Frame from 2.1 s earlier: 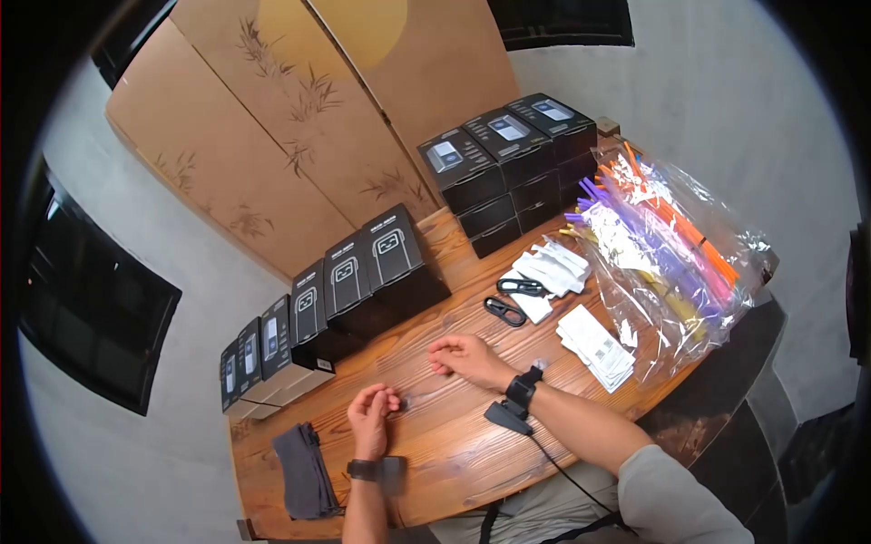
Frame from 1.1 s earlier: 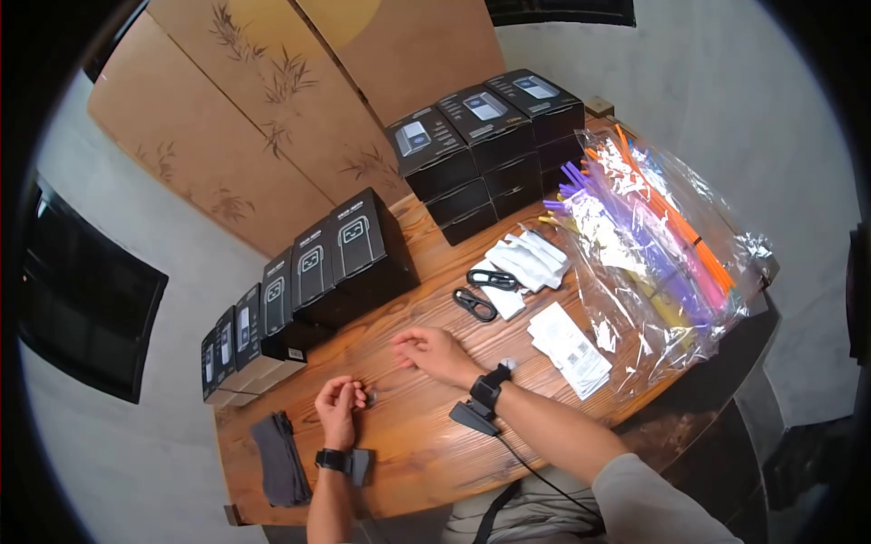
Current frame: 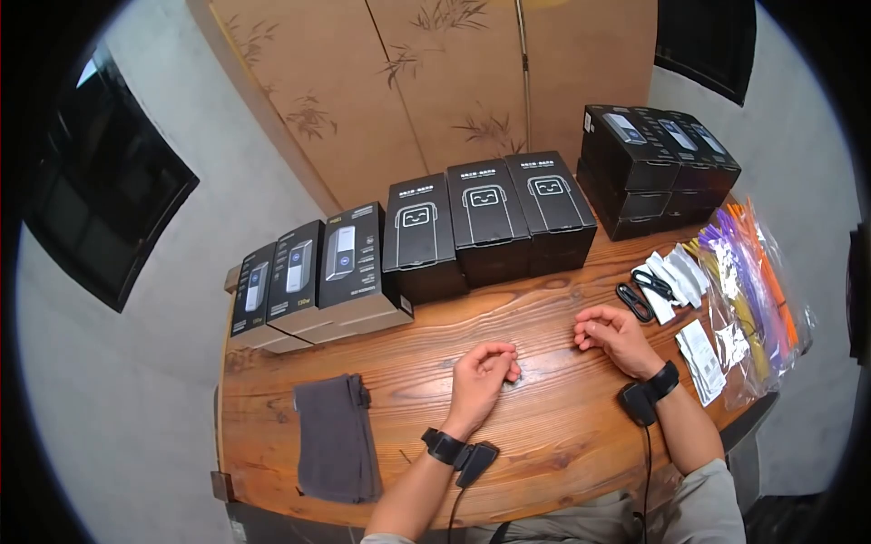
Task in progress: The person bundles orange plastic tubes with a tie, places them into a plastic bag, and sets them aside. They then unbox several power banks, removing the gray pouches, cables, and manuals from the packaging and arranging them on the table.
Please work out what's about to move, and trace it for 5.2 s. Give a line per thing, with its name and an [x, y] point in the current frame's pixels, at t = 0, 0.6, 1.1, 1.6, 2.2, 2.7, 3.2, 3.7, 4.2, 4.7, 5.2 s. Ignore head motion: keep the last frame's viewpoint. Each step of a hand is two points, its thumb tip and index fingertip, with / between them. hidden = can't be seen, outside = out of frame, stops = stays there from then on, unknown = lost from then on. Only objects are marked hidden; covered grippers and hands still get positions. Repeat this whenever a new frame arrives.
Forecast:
black printed power bank box sleeve: [627, 136] [627, 136] [627, 136] [627, 136] [620, 135] [618, 133] [625, 141] [620, 306] [535, 365] [532, 371] [526, 367]
left hand: [510, 355]/[515, 350] [510, 356]/[514, 351] [502, 352]/[507, 346] [504, 356]/[508, 350] [507, 357]/[510, 350] [508, 357]/[512, 352] [508, 356]/[511, 351] [490, 348]/[494, 342] [477, 343]/[478, 332] [474, 340]/[470, 339] [456, 340]/[451, 359]
right hand: [588, 324]/[577, 320] [584, 328]/[574, 323] [584, 329]/[574, 324] [654, 189]/[664, 159] [628, 167]/[651, 140] [623, 165]/[646, 140] [648, 163]/[663, 142] [666, 378]/[678, 330] [571, 441]/[571, 371] [594, 418]/[561, 336] [595, 398]/[567, 342]

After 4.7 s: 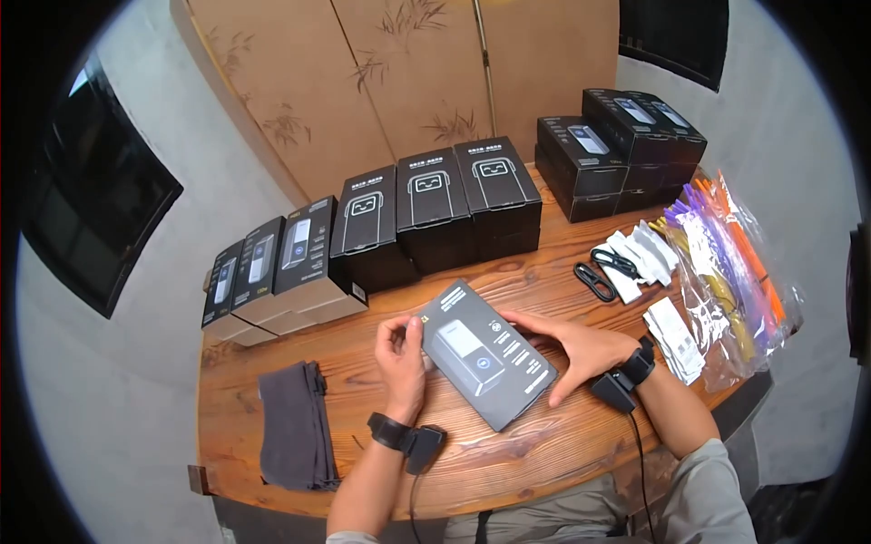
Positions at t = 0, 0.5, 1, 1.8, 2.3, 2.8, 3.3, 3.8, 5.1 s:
black printed power bank box sleeve: [480, 354] [476, 349] [473, 350] [474, 352] [473, 353] [471, 352] [458, 351] [456, 355] [427, 379]
black inner box with robot drawing: hidden hidden hidden hidden hidden hidden [533, 369] [535, 386] [541, 419]
left hand: [416, 321]/[414, 320] [398, 321]/[395, 341] [387, 322]/[389, 348] [390, 321]/[395, 343] [383, 321]/[396, 347] [368, 325]/[388, 356] [350, 328]/[374, 355] [355, 328]/[384, 355] [343, 327]/[395, 326]
right hand: [542, 399]/[502, 312] [543, 377]/[513, 320] [541, 370]/[514, 320] [542, 368]/[513, 324] [542, 366]/[514, 321] [541, 359]/[516, 319] [520, 402]/[519, 312] [530, 426]/[539, 336] [590, 412]/[564, 360]

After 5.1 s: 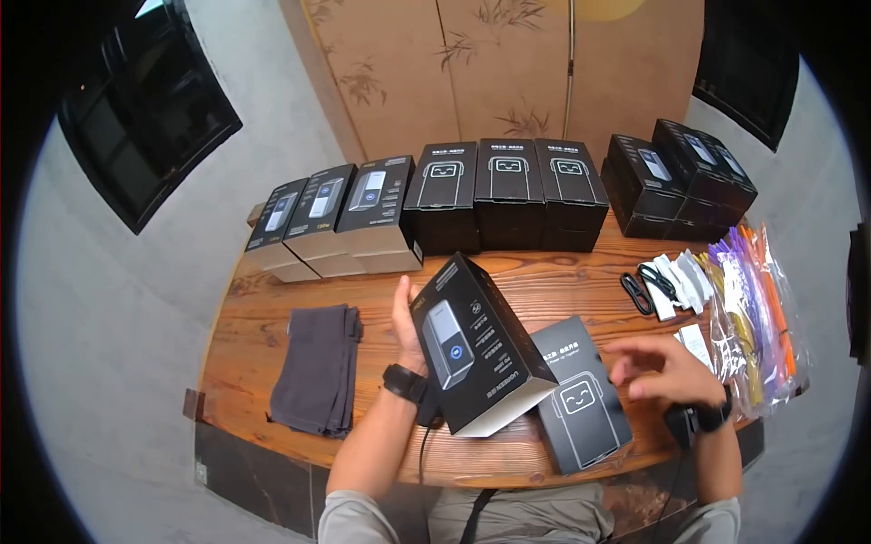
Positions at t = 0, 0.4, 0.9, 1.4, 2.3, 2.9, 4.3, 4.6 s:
black printed power bank box sleeve: [474, 344] [483, 334] [503, 299] [530, 307] [373, 290] [361, 181] [377, 172] [377, 172]
left hand: [404, 276]/[457, 286] [410, 272]/[431, 295] [428, 279]/[441, 270] [511, 354]/[461, 290] [293, 337]/[300, 324] [310, 222]/[303, 214] [479, 370]/[464, 306] [533, 410]/[541, 325]
right hand: [624, 400]/[608, 350] [580, 350]/[561, 319] [583, 347]/[564, 311] [582, 362]/[562, 318] [578, 363]/[559, 325] [580, 361]/[560, 324] [578, 357]/[557, 322] [582, 347]/[563, 309]

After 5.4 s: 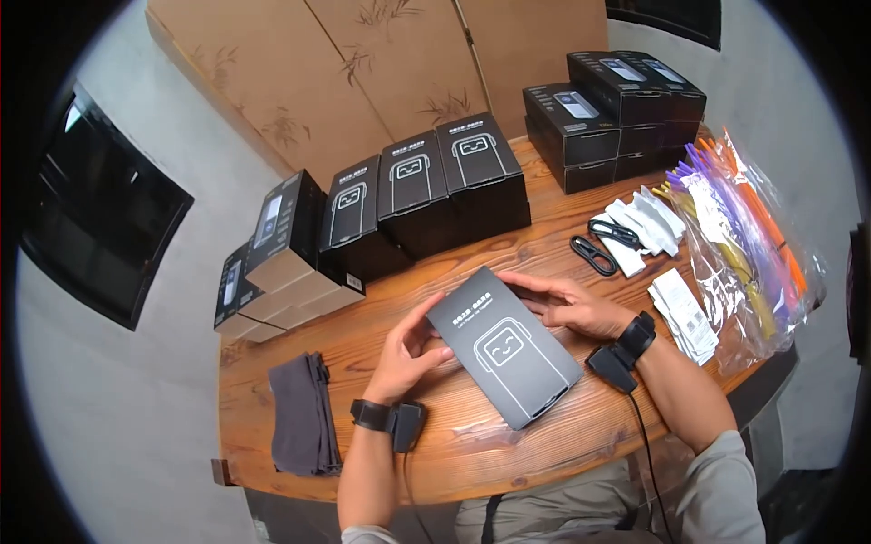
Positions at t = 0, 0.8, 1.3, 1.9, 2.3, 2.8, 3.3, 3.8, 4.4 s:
black inner box with robot drawing: [505, 348] [509, 365] [497, 364] [496, 362] [478, 355] [458, 355] [457, 356] [449, 358] [449, 360]
gray drawstring pouch: hidden hidden hidden [461, 353] [461, 353] [461, 353] [461, 353] [461, 353] [460, 372]
left hand: [455, 354]/[442, 293] [428, 320]/[439, 311] [422, 313]/[435, 308] [422, 311]/[433, 309] [404, 306]/[413, 304] [388, 303]/[397, 301] stops
right hand: [543, 325]/[499, 275] [518, 342]/[500, 276] [513, 360]/[494, 350] [525, 352]/[528, 342] [536, 324]/[531, 320] [520, 351]/[509, 336] [516, 331]/[509, 325] [492, 340]/[481, 327] [463, 370]/[450, 336]

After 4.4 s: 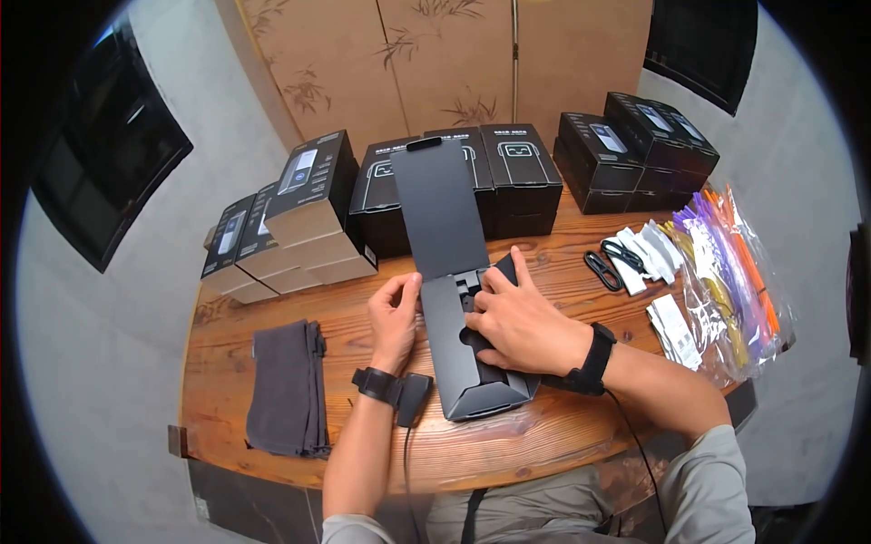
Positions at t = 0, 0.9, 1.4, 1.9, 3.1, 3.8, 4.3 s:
gray drawstring pouch: [483, 356] [487, 355] [502, 306] [661, 229] [565, 330] [548, 296] [548, 296]
white paper-wrapped cable packet: hidden hidden hidden [480, 344] [480, 344] [471, 337] [475, 371]
right hand: [487, 354]/[478, 320] [489, 337]/[487, 331] [533, 285]/[536, 273] [730, 224]/[690, 168] [566, 295]/[562, 258] [488, 344]/[480, 343] [479, 353]/[473, 342]

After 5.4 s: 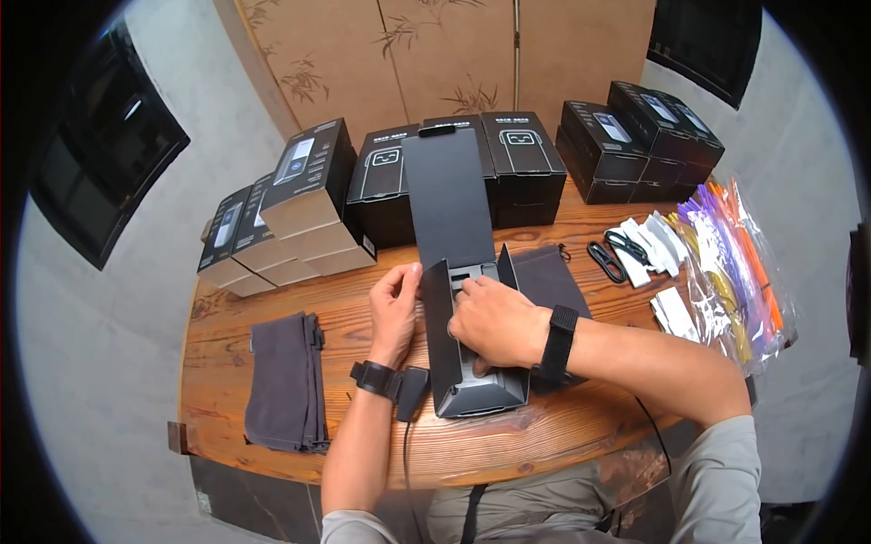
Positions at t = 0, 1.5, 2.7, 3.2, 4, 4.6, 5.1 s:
white paper-wrapped cable packet: [472, 362] [468, 362] [469, 358] [459, 326] [611, 321] [597, 327] [598, 330]
right hand: [484, 365]/[479, 329] [482, 371]/[474, 331] [485, 379]/[479, 342] [475, 340]/[455, 308] [638, 336]/[604, 268] [624, 344]/[612, 278] [622, 349]/[617, 326]

